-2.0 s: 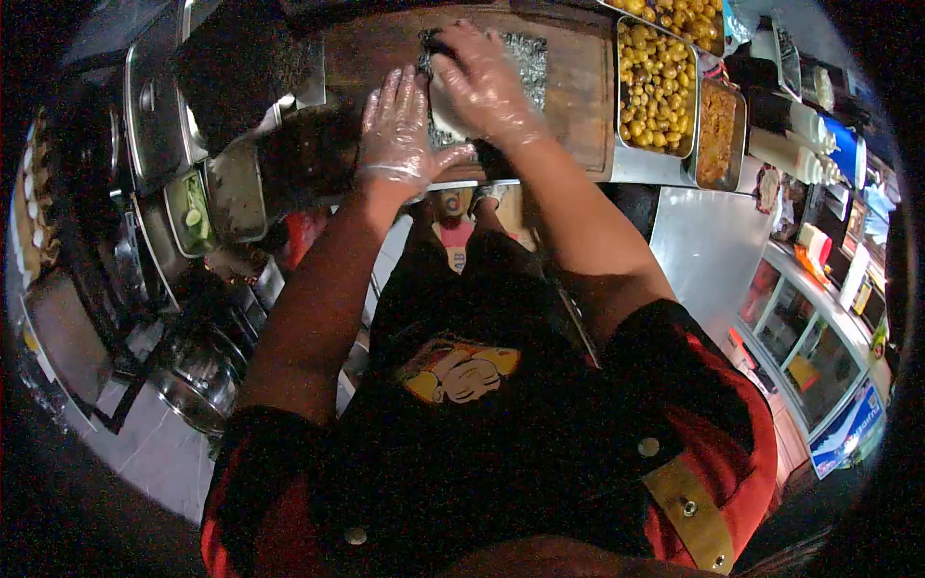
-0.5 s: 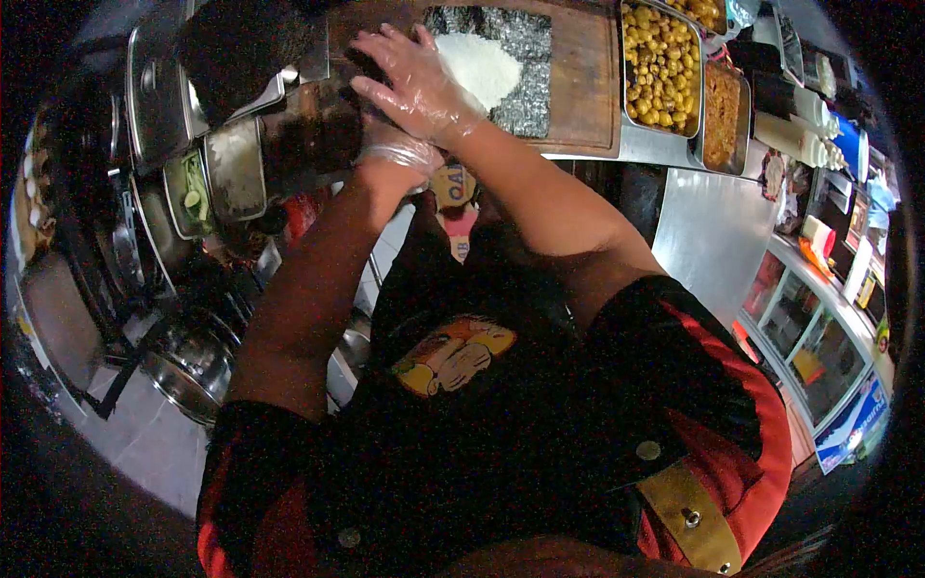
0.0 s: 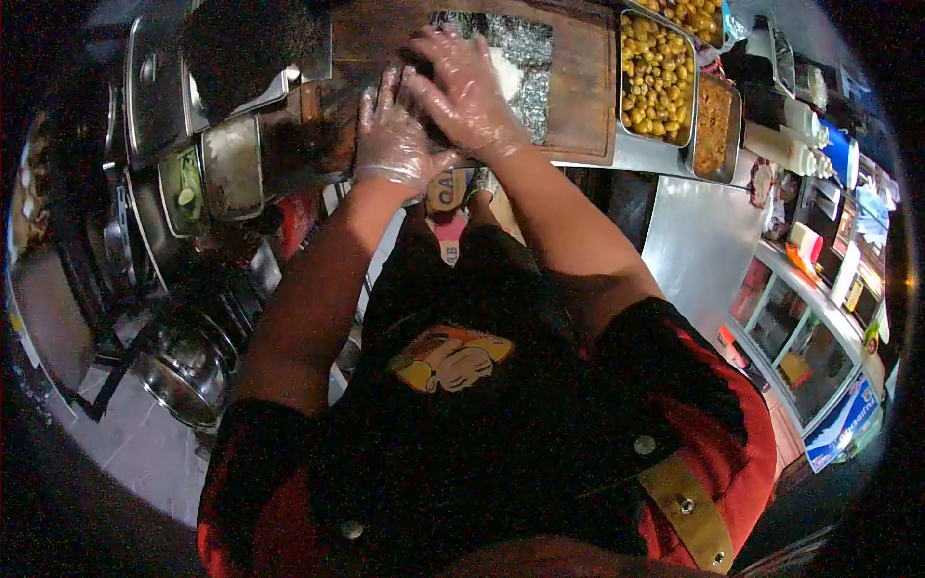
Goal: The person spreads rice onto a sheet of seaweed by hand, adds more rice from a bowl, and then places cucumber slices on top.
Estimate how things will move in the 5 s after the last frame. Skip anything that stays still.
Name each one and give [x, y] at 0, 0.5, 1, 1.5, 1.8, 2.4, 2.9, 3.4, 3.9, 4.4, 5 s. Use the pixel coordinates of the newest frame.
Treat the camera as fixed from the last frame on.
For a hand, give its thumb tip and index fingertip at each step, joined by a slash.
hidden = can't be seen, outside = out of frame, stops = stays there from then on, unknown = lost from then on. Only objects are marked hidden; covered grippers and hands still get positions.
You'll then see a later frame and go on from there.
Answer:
patch of white rice: [499, 75] [476, 76] [447, 87] [452, 94] [460, 99] [469, 89] [469, 82] [468, 83] [468, 84] [467, 84] [482, 79]
right hand: [410, 80]/[422, 37] [357, 96]/[362, 45] [433, 103]/[441, 31] [436, 94]/[438, 18] [437, 66]/[432, 5] [453, 56]/outside [459, 60]/[441, 6] [440, 44]/[438, 27] [440, 43]/[439, 28] [450, 52]/[432, 18] [432, 97]/[439, 45]

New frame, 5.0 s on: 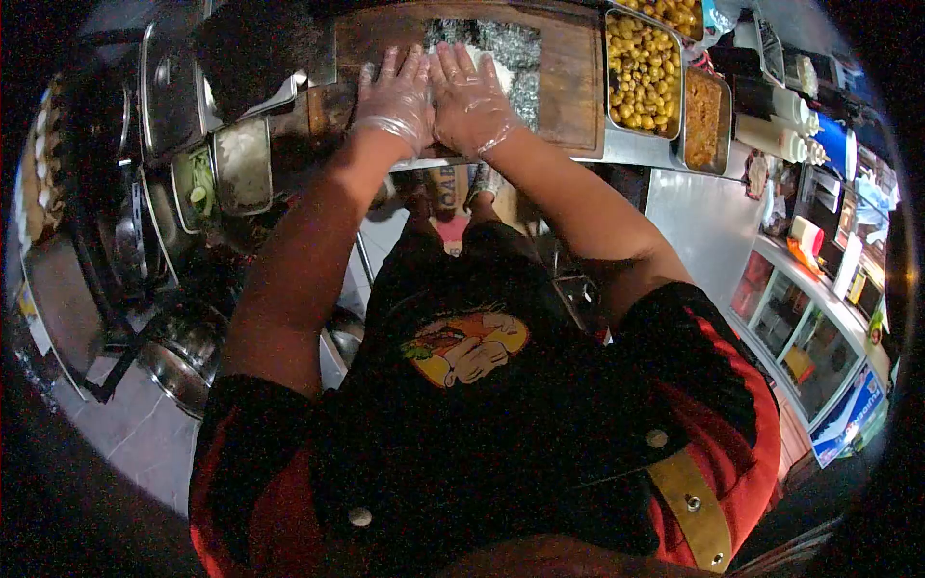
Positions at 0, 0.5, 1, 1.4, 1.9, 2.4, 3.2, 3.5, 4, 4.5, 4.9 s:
left hand: [424, 102]/[423, 51] [420, 135]/[422, 75] [425, 162]/[418, 92] [425, 158]/[425, 97] [423, 171]/[426, 98] unknown
right hand: [428, 99]/[434, 50] [430, 128]/[435, 79] [440, 137]/[459, 84] [434, 151]/[438, 105] [442, 159]/[443, 106] [431, 154]/[431, 98] [428, 120]/[434, 67] [430, 104]/[436, 54] [425, 93]/[433, 44] [430, 97]/[434, 48] [428, 129]/[435, 78]

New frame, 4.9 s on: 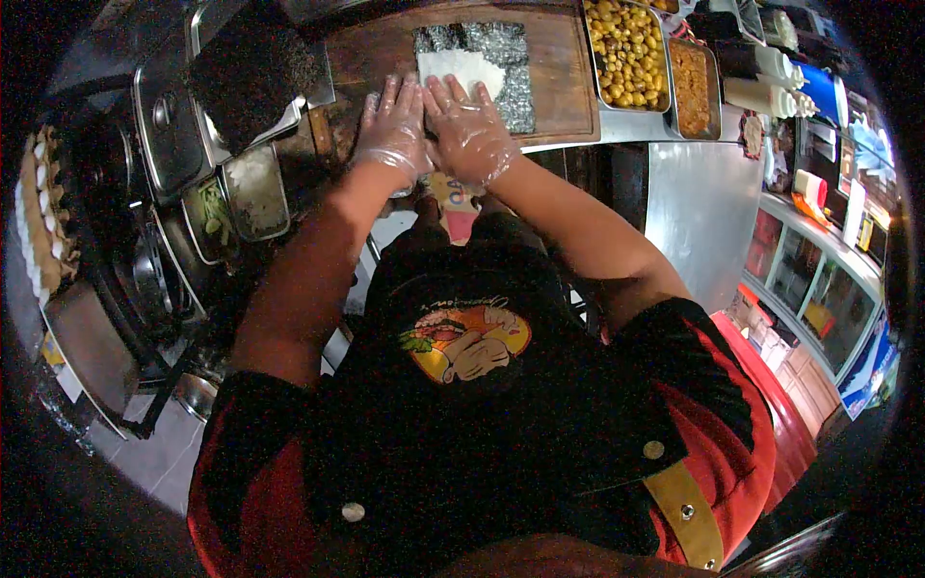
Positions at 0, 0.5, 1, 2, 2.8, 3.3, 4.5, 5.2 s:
left hand: [425, 139]/[415, 81] [486, 137]/[488, 78] [535, 83]/[532, 26] [583, 77]/[580, 24] [479, 191]/[472, 148] [350, 218]/[330, 195] outside outside
right hand: [430, 134]/[430, 85] [539, 148]/[553, 115] [585, 137]/[593, 109] [611, 144]/[616, 121] [676, 296]/[681, 279] outside outside outside

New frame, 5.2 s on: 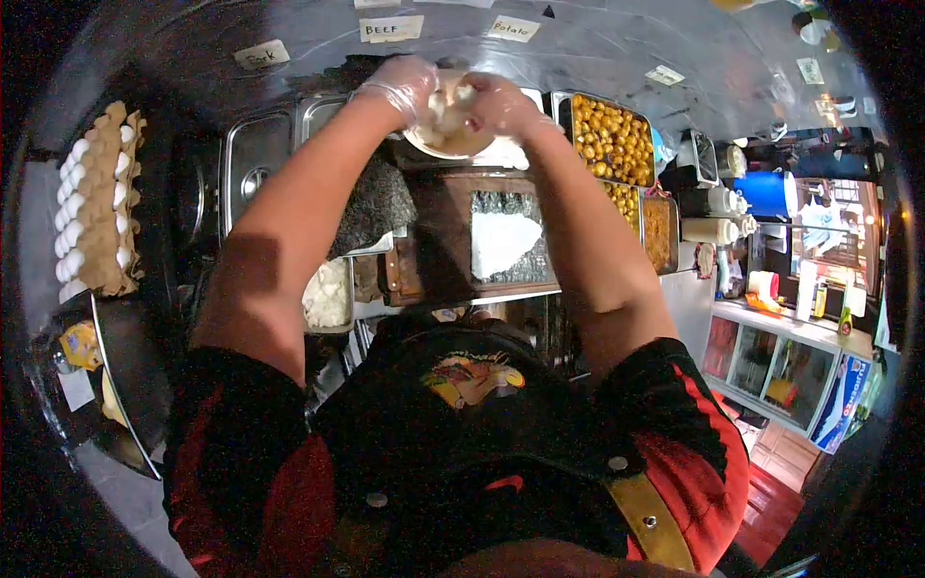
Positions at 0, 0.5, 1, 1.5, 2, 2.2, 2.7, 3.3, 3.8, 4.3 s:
small clump of white rice: [438, 103] [488, 232] [491, 266] [492, 268] [494, 269] [497, 271] [496, 266] [490, 270] [489, 257] [503, 255]
left hand: [427, 106]/[424, 88] [506, 233]/[510, 216] [489, 276]/[489, 254] [489, 269]/[489, 258] [490, 268]/[489, 262] [499, 269]/[498, 261] [488, 271]/[488, 266] [484, 273]/[486, 261] [487, 294]/[470, 255] [484, 288]/[471, 250]
right hand: [455, 114]/[460, 93] [539, 228]/[538, 230] [504, 277]/[501, 255] [508, 277]/[507, 268] [502, 269]/[502, 259] [507, 277]/[506, 264] [508, 270]/[502, 261] [504, 274]/[502, 261] [488, 271]/[486, 263] [501, 271]/[498, 262]

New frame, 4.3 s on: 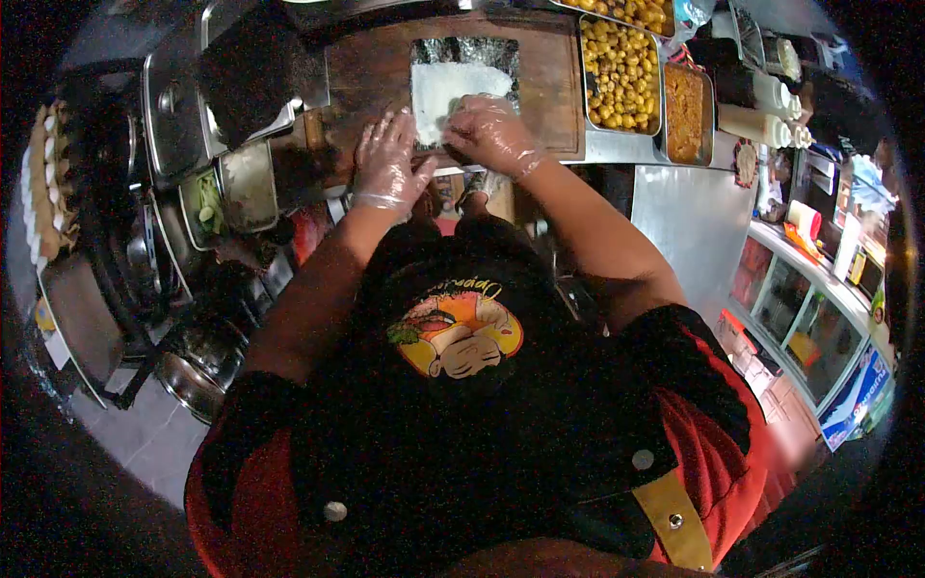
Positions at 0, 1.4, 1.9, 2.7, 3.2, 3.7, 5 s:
patch of white rice: [454, 87] [469, 85] [464, 84] [464, 84] [480, 98] [466, 92] [468, 94]
left hand: [433, 158]/[412, 111] [520, 133]/[537, 84] [543, 139]/[561, 91] [573, 145]/[586, 96] [469, 89]/[451, 44] [523, 115]/[521, 64] [509, 156]/[517, 107]
right hand: [448, 134]/[447, 123] [742, 164]/[757, 160] [778, 194]/[784, 191] [641, 208]/[636, 203] [613, 196]/[611, 194] [600, 188]/[597, 184] [524, 154]/[543, 112]

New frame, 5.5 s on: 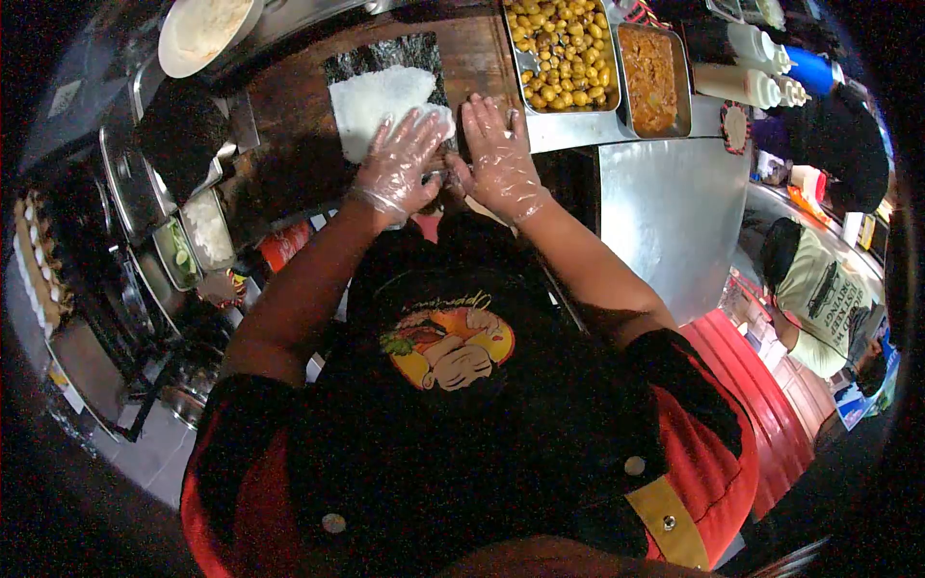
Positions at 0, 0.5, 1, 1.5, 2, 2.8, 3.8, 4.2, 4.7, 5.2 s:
patch of white rice: [384, 107] [388, 106] [387, 109] [385, 111] [385, 111] [380, 103] [365, 89] [372, 103] stops
left hand: [437, 173]/[446, 119] [438, 168]/[440, 113] [435, 168]/[438, 112] [437, 166]/[429, 106] [450, 159]/[439, 96] [434, 159]/[419, 96] [468, 98]/[451, 41] [492, 90]/[478, 32] [391, 72]/[394, 38] [224, 5]/outside
right hand: [451, 154]/[464, 105] [471, 133]/[474, 111] [458, 115]/[459, 101] [447, 104]/[445, 88] [458, 137]/[460, 101] [425, 144]/[431, 92] [464, 134]/[478, 81] [481, 128]/[501, 71] [537, 120]/[538, 97] [518, 137]/[516, 127]

